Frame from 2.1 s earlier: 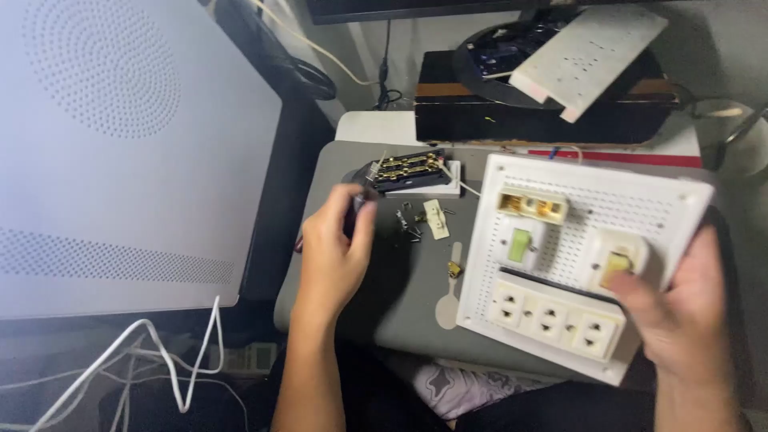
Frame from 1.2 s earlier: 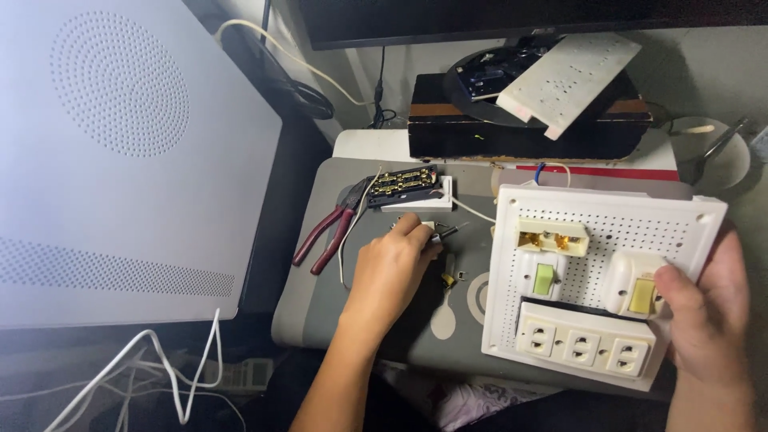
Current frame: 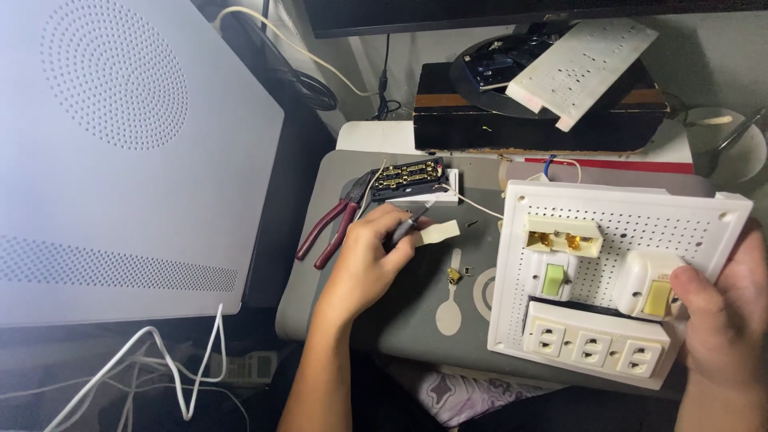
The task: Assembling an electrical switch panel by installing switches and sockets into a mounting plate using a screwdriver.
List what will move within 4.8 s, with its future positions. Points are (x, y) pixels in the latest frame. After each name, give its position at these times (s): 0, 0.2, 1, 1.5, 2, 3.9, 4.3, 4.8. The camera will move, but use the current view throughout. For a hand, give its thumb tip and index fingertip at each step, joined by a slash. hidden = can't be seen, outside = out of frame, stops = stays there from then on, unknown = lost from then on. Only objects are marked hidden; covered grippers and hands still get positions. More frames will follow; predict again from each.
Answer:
white electrical switch panel: (612, 283) (603, 283) (595, 307) (590, 321) (631, 323) (633, 321) (624, 313) (609, 294)
black precision screwdriver: (404, 229) (404, 231) (440, 276) (457, 303) (473, 329) (468, 308) (523, 277) (522, 242)
cream plastic fuse cover: (438, 233) (452, 241) (516, 285) (538, 314) (580, 346) (591, 364) (742, 348) (551, 288)
left hand: (418, 235)/(426, 231) (422, 236)/(439, 239) (454, 277)/(493, 267) (511, 299)/(504, 284) (534, 344)/(532, 309) (514, 316)/(503, 261) (557, 288)/(539, 298) (534, 278)/(511, 233)
right hand: (684, 272)/(703, 196) (672, 269)/(694, 205) (643, 329)/(710, 270) (637, 361)/(683, 291) (636, 371)/outside (650, 371)/(625, 374) (750, 373)/(708, 325) (560, 288)/(553, 290)

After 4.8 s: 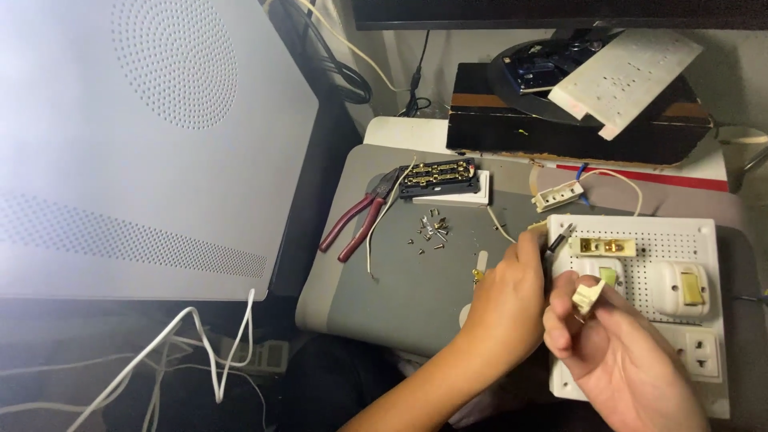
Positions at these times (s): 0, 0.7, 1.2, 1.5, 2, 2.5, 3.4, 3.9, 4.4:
black precision screwdriver: (554, 247) (436, 204) (456, 193) (436, 200) (424, 198) (565, 298) (577, 275) (485, 264) (479, 301)
cream plastic fuse cover: (587, 295) (589, 322) (593, 318) (589, 314) (570, 309) (556, 319) (556, 315) (574, 312) (567, 316)
small brass terminal clip: hidden hidden hidden hidden (418, 213) (461, 240) (554, 298) (572, 295) (565, 302)
left hand: (566, 284)/(543, 238) (430, 213)/(415, 225) (433, 210)/(414, 223) (419, 212)/(403, 215) (410, 210)/(414, 205) (552, 313)/(554, 303) (536, 296)/(532, 284) (439, 289)/(422, 284) (429, 258)/(425, 250)
right hand: (594, 296)/(586, 297) (592, 294)/(561, 294) (601, 291)/(551, 304) (602, 291)/(542, 285) (578, 295)/(541, 281) (567, 304)/(533, 283) (561, 307)/(515, 268) (581, 314)/(541, 265) (575, 311)/(535, 271)

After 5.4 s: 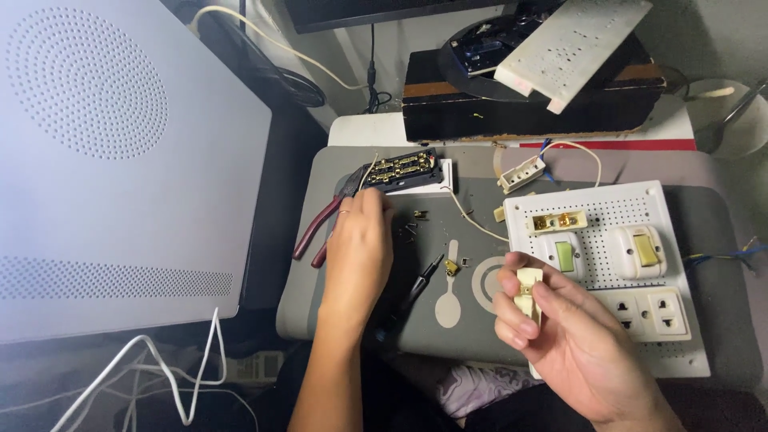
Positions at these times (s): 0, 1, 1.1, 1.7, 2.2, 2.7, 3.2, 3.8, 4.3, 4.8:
cream plastic fuse cover: (529, 298) (547, 294) (547, 295) (561, 295) stops
small brass terminal clip: (527, 289) (563, 276) (564, 277) (565, 288) (569, 300) (564, 297) (563, 298) (560, 302) (563, 301) (567, 301)
small silver screw: hidden (529, 288) (534, 290) (551, 295) hidden hidden hidden hidden hidden hidden
left hand: (386, 212)/(381, 221) (524, 292)/(516, 289) (526, 292)/(513, 294) (544, 304)/(528, 308) (547, 309)/(535, 306) (545, 304)/(534, 298) (535, 301)/(527, 303) (534, 303)/(529, 304) (538, 301)/(528, 303) (548, 305)/(533, 307)
right hand: (533, 287)/(506, 270) (569, 279)/(572, 268) (571, 280)/(575, 268) (571, 296)/(570, 274) (575, 301)/(577, 280) (568, 300)/(571, 277) (567, 302)/(571, 279) (565, 305)/(567, 281) (565, 305)/(570, 280) (572, 305)/(575, 283)

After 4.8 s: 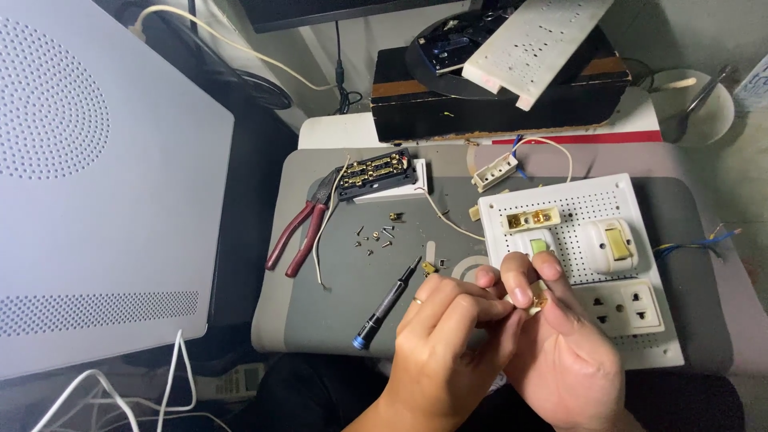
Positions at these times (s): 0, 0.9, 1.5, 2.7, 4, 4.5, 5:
cream plastic fuse cover: (533, 299) (536, 300) (528, 318) (520, 318) stops
left hand: (520, 307)/(505, 310) (524, 324)/(516, 310) (515, 312)/(503, 303) (517, 314)/(494, 298) (507, 310)/(487, 300) (517, 315)/(483, 312) (517, 320)/(490, 320)
right hand: (544, 306)/(546, 283) (548, 300)/(549, 275) (540, 303)/(545, 286) (535, 301)/(533, 282) (531, 296)/(529, 279) (531, 299)/(530, 284) (538, 305)/(538, 290)

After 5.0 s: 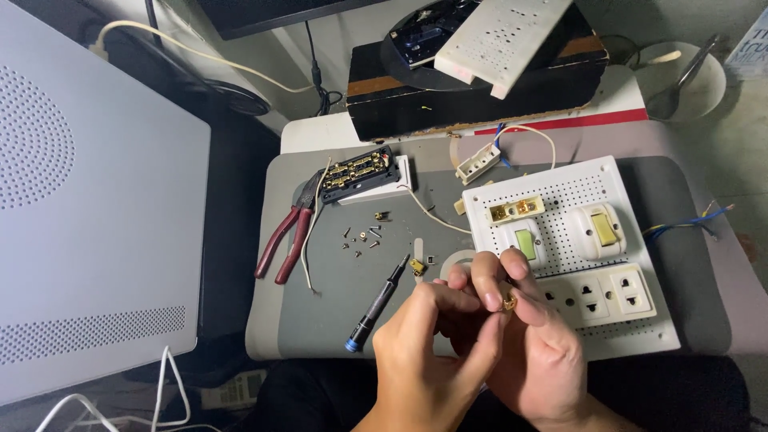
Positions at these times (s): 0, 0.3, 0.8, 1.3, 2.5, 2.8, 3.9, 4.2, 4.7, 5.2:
cream plastic fuse cover: (498, 313) (497, 313) (496, 313) (462, 335) (480, 310) (493, 306) hidden hidden hidden hidden
small brass terminal clip: (509, 304) (505, 298) (504, 288) hidden hidden hidden hidden hidden hidden hidden
left hand: (499, 315)/(471, 317) (503, 314)/(474, 306) (483, 302)/(463, 306) (469, 300)/(462, 286) (392, 289)/(407, 289) (466, 312)/(465, 301) (451, 326)/(445, 313) (456, 330)/(451, 323) (464, 342)/(452, 324) (465, 334)/(454, 322)
right hand: (516, 300)/(516, 285) (509, 299)/(508, 278) (505, 288)/(504, 271) (464, 295)/(463, 281) (483, 288)/(454, 262) (492, 287)/(475, 258) (478, 332)/(478, 321) (488, 340)/(489, 330) (483, 338)/(478, 323) (486, 333)/(483, 321)

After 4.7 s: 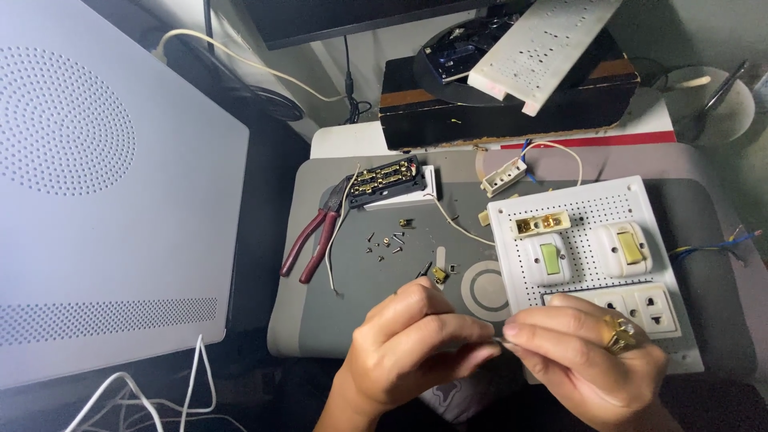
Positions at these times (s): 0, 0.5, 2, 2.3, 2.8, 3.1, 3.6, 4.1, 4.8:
cream plastic fuse cover: hidden hidden (498, 298) (495, 299) (502, 295) (510, 294) (512, 302) (513, 297) (514, 296)
small brass terminal clip: hidden hidden (447, 298) (446, 299) (451, 301) (454, 299) (460, 295) (466, 291) (466, 294)
left hand: (497, 346)/(484, 328) (497, 338)/(486, 326) (479, 305)/(469, 308) (477, 304)/(468, 310) (483, 308)/(474, 307) (488, 312)/(485, 296) (490, 315)/(492, 304) (464, 299)/(475, 279) (468, 304)/(458, 291)
right hand: (512, 345)/(507, 330) (515, 340)/(511, 329) (516, 304)/(483, 276) (512, 304)/(478, 279) (505, 304)/(482, 273) (511, 305)/(491, 266) (505, 322)/(491, 280) (514, 308)/(498, 273) (514, 308)/(503, 269)

